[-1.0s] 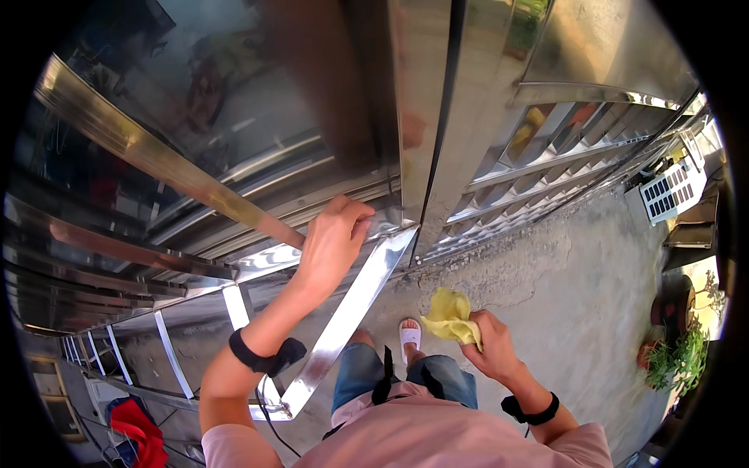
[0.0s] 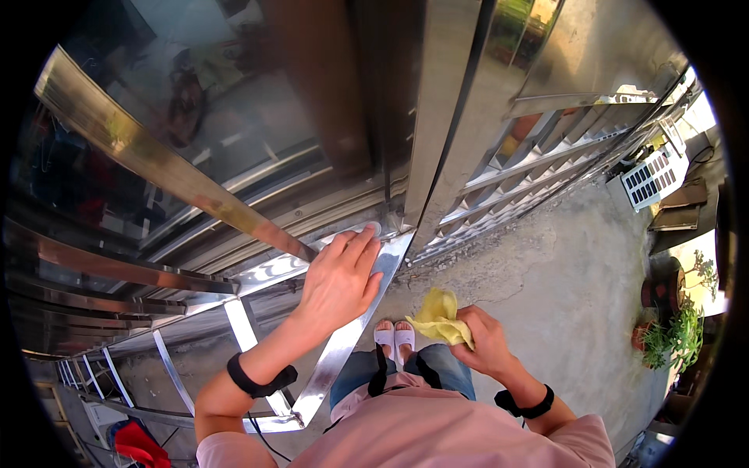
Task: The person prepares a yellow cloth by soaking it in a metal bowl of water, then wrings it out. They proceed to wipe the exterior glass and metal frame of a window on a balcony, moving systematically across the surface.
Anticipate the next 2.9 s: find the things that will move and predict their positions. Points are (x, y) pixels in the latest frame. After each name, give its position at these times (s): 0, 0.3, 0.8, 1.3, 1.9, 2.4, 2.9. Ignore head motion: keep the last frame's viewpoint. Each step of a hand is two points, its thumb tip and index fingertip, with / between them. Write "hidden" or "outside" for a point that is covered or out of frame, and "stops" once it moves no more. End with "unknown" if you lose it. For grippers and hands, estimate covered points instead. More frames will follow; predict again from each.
yellow cloth: (440, 318) (435, 317) (437, 319) (438, 320) (440, 307) (553, 281) (602, 270)
left hand: (375, 275)/(377, 241) (389, 272)/(390, 232) (385, 270)/(385, 234) (384, 272)/(384, 225) (378, 279)/(384, 233) (488, 323)/(495, 299) (575, 292)/(570, 287)
right hand: (451, 342)/(455, 323) (447, 342)/(452, 324) (448, 343)/(454, 325) (446, 344)/(453, 326) (447, 331)/(454, 311) (560, 288)/(559, 277) (607, 278)/(603, 268)

